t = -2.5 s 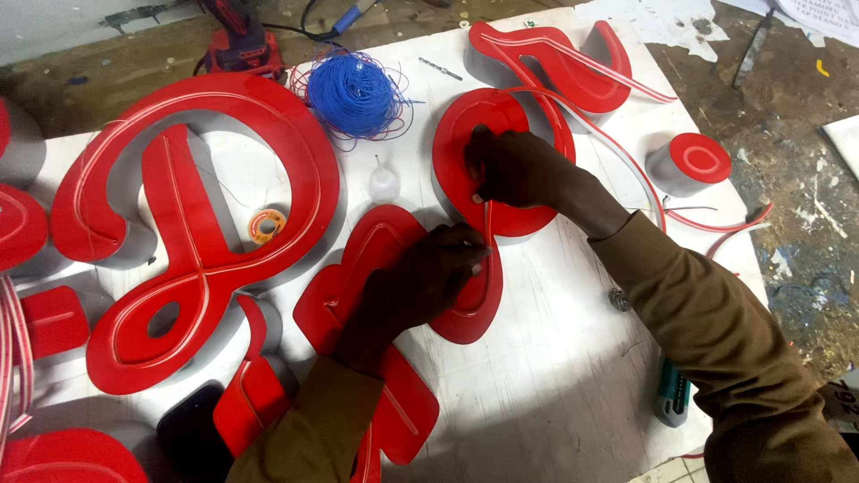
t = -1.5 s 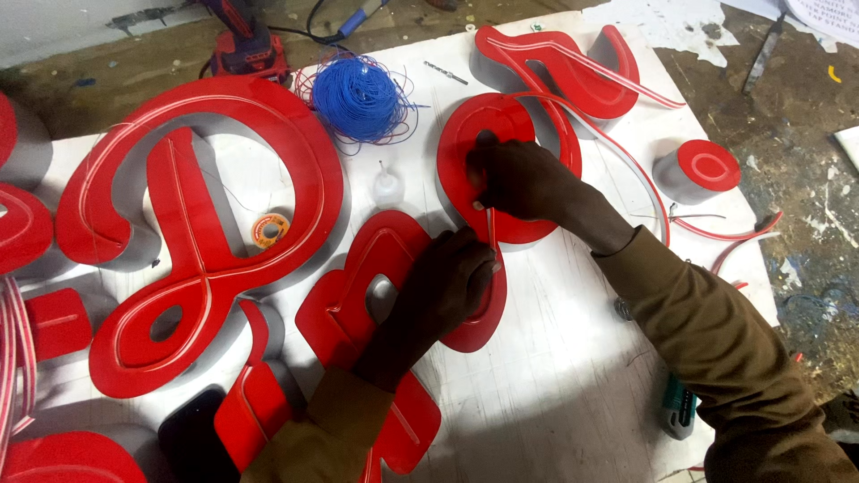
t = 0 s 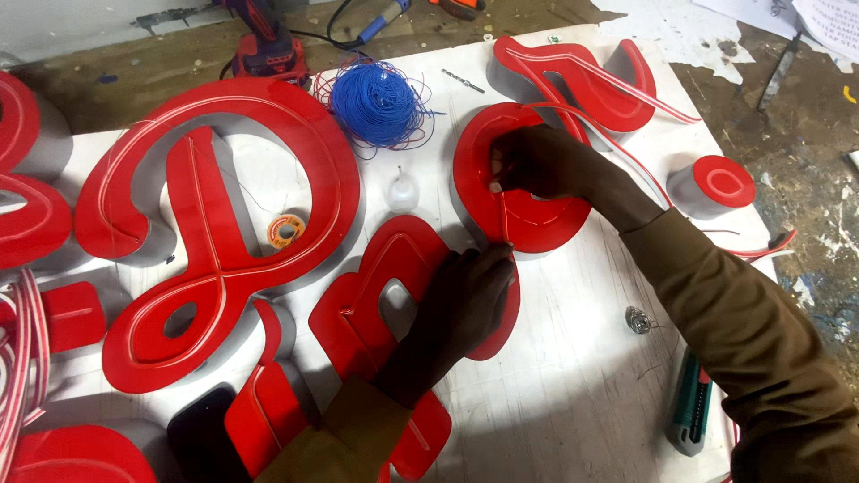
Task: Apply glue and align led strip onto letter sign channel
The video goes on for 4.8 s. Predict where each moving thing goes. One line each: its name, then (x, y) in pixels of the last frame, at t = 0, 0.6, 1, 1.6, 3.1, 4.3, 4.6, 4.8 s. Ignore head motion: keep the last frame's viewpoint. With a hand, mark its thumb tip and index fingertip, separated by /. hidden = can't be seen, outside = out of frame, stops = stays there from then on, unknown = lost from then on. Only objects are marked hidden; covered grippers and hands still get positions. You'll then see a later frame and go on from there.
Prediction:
long red and white flexible LED strip: (663, 196) (660, 194) (663, 195) (660, 191) (647, 236) (630, 218) stops
left hand: (504, 282)/(505, 277) (508, 274)/(513, 264) (509, 275)/(510, 260) (508, 272)/(509, 262) (492, 240)/(503, 223) (495, 194)/(490, 197) stops
right hand: (494, 183)/(491, 174) (485, 188)/(479, 175) (478, 195)/(475, 171) (489, 185)/(484, 170) (523, 228)/(503, 220) (522, 220)/(510, 210) (510, 221)/(504, 212) (511, 222)/(506, 213)

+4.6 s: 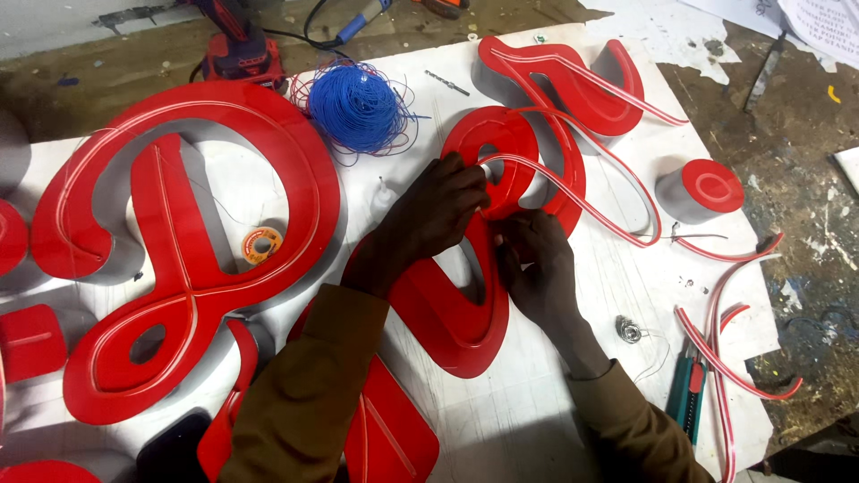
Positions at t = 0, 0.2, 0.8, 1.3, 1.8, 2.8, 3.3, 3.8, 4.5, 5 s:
left hand: (482, 201)/(479, 210) (482, 203)/(480, 209) (480, 203)/(478, 214) (481, 202)/(482, 216) (477, 205)/(476, 219) (469, 203)/(481, 215) (464, 221)/(484, 220) (470, 223)/(483, 218) (467, 230)/(484, 216) (476, 232)/(484, 216)
right hand: (499, 236)/(492, 226) (499, 237)/(494, 227) (513, 239)/(490, 224) (511, 245)/(488, 226) (511, 254)/(490, 241) (514, 250)/(490, 239) (515, 251)/(498, 227) (511, 253)/(493, 240) (520, 256)/(498, 233) (533, 260)/(499, 240)

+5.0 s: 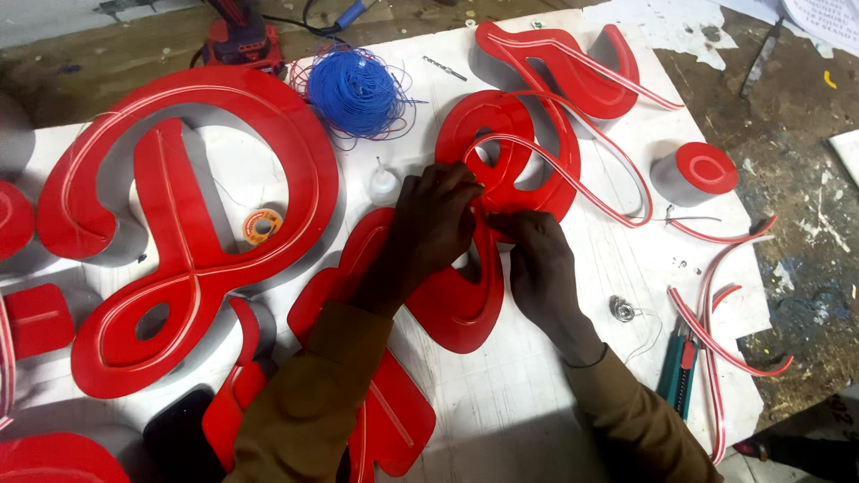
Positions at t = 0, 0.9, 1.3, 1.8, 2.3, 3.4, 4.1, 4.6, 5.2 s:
left hand: (470, 211)/(479, 196) (493, 237)/(480, 194) (495, 239)/(479, 192) (487, 232)/(479, 192) (484, 224)/(481, 177) (475, 219)/(480, 171) (478, 217)/(480, 189) stops
right hand: (526, 238)/(493, 218) (522, 234)/(494, 215) (508, 232)/(488, 203) (509, 236)/(489, 203) (512, 234)/(497, 197) (509, 236)/(491, 202) (508, 235)/(490, 200) (511, 240)/(491, 203) (512, 238)/(500, 199)

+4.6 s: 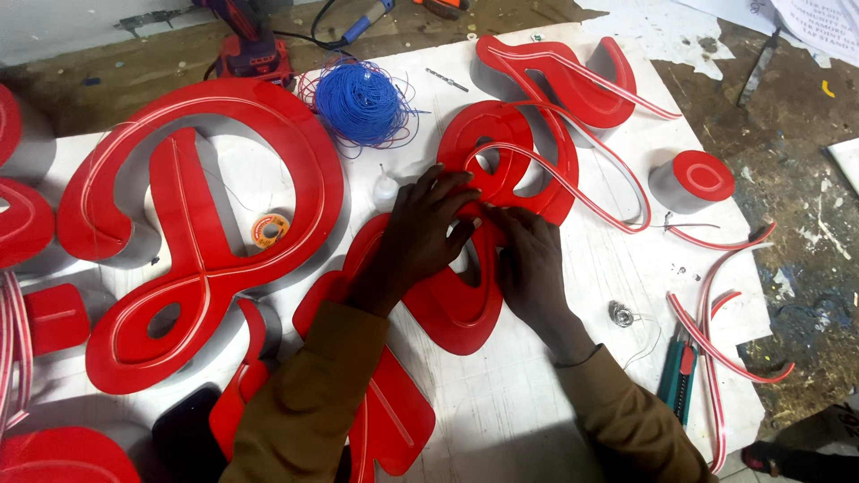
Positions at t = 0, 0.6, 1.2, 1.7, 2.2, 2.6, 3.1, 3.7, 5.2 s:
right hand: (510, 244)/(490, 208) (511, 242)/(499, 204) (513, 241)/(503, 204) (509, 243)/(490, 222) (506, 245)/(489, 228) (505, 243)/(489, 226) (504, 242)/(487, 229) stops

